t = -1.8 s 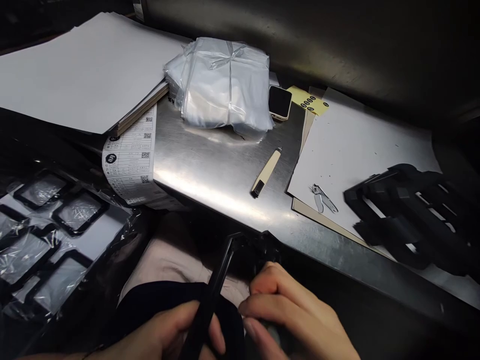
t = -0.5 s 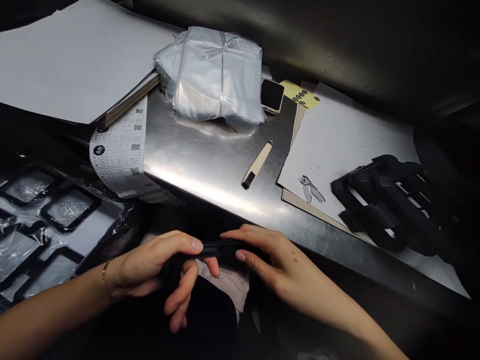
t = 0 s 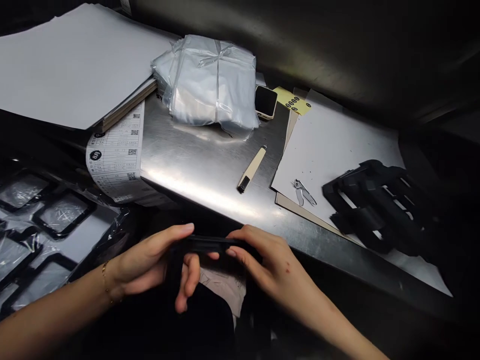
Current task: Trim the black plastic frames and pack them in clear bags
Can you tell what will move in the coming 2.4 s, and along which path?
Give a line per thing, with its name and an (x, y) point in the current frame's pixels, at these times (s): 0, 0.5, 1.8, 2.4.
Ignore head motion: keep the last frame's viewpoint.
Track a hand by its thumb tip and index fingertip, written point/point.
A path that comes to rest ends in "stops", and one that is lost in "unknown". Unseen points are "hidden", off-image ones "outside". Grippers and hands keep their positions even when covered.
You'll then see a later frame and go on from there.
black plastic frame: (203, 255) (214, 262) (180, 269) (154, 288)
cream utility knife: (251, 169) (251, 169) (262, 232) (255, 254)
left hand: (190, 224)/(215, 258) (182, 235)/(190, 243) (148, 242)/(172, 258) (183, 228)/(206, 240)
right hand: (234, 246)/(229, 244) (285, 216)/(275, 216) (229, 225)/(226, 242) (236, 248)/(233, 242)

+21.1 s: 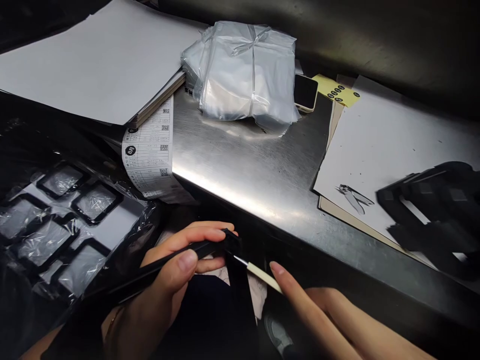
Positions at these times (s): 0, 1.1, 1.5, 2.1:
black plastic frame: (161, 295) (164, 289) (165, 287) (168, 287)

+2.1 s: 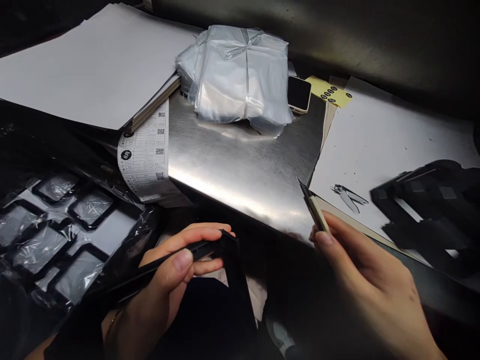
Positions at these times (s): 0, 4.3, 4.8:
black plastic frame: (161, 295) hidden (194, 308)
clear plastic bag: hidden (256, 285) (231, 253)
right hand: (316, 236)/(304, 216) (271, 288)/(261, 296) (232, 266)/(227, 269)

